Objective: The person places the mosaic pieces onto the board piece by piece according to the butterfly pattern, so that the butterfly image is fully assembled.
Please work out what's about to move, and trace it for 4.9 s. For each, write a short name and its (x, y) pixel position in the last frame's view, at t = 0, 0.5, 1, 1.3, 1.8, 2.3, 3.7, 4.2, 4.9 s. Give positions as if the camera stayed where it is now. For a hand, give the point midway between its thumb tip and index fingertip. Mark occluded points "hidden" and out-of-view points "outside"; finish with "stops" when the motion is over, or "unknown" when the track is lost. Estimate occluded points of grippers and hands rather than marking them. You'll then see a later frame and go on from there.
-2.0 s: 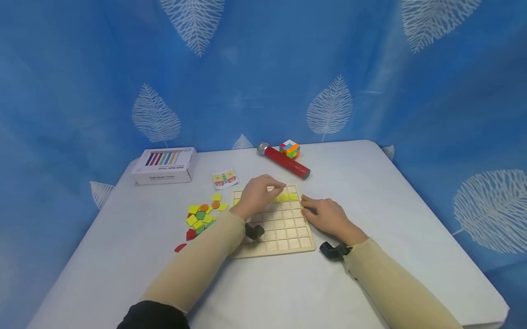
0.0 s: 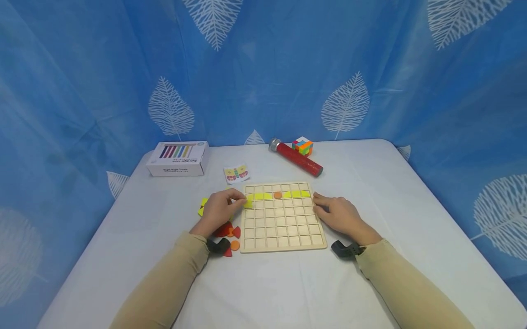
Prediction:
orange round tile: hidden hidden hidden hidden (233, 199) (259, 203) stops
yellow square tile: (230, 191) (230, 191) (230, 191) (230, 191) (230, 191) (230, 191) (230, 191) (240, 190) (267, 202)
left hand: (246, 202) (249, 204) (234, 195) (227, 198) (235, 200) (260, 202) (231, 193) (240, 189) (267, 200)

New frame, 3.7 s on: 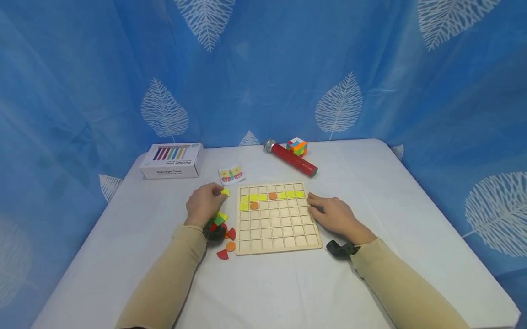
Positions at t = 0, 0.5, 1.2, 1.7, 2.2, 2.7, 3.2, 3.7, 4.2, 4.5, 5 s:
yellow square tile: (225, 192) (234, 191) (262, 203) stops
green square tile: (206, 211) (206, 211) (206, 211) (206, 211) (206, 211) (206, 211) (206, 211) (208, 211) (216, 207) (222, 204) (266, 203)
left hand: (225, 194) (234, 190) (262, 200) (262, 204) (227, 197) (205, 212) (207, 212) (207, 214) (207, 209) (220, 205) (267, 199)

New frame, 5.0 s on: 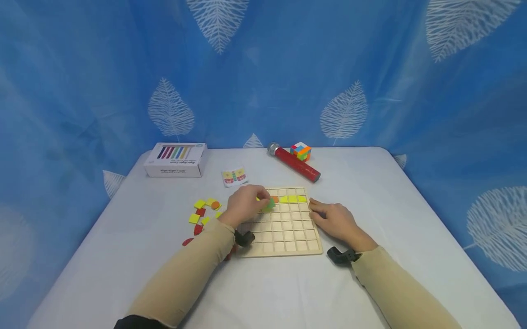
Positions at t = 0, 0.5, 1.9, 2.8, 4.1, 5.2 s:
yellow square tile: (199, 204) (199, 204) (200, 205) (255, 202) (284, 208) (285, 208)
left hand: (271, 202) (277, 205) (200, 205) (253, 199) (279, 203) (216, 207)

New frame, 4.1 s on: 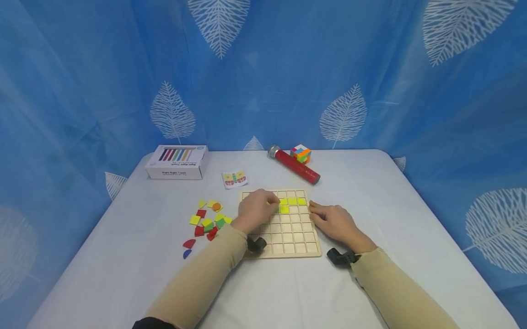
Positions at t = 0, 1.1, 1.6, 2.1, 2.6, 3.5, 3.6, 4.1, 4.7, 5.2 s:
orange round tile: (217, 207) (215, 206) (230, 201) (288, 208) (296, 209) stops
yellow square tile: (212, 204) (212, 204) (212, 204) (212, 204) (212, 204) (212, 204) (212, 204) (212, 204) (211, 206) (241, 203)
left hand: (278, 205) (217, 208) (233, 198) (292, 203) (298, 208) (202, 198) (204, 200) (210, 202) (210, 204) (240, 202)

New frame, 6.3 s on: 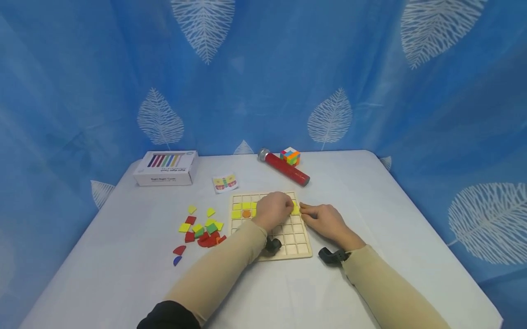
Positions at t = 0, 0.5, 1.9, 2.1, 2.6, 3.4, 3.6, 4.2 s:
yellow square tile: (184, 228) hidden (187, 218) (210, 217) (235, 220) (236, 220) (236, 221) (198, 211)
left hand: (293, 210) (233, 197) (184, 220) (207, 214) (235, 221) (234, 222) (234, 221) (194, 212)

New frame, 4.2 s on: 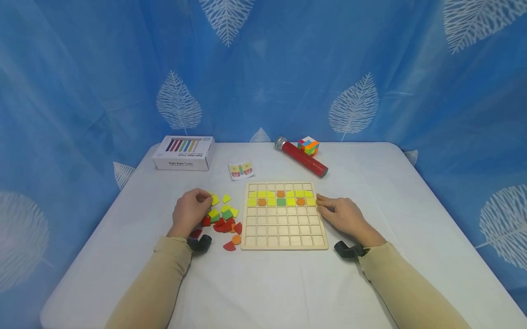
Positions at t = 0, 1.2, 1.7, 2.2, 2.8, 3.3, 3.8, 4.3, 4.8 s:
yellow square tile: (214, 199) (218, 201) (218, 201) (218, 201) (218, 201) (218, 201) (218, 201) (219, 201) (242, 203)
yellow quarter-circle tile: hidden (208, 193) (237, 203) (252, 208) stops
left hand: (210, 200) (209, 195) (235, 201) (250, 209) (251, 213) (251, 211) (213, 203) (218, 204) (240, 202)

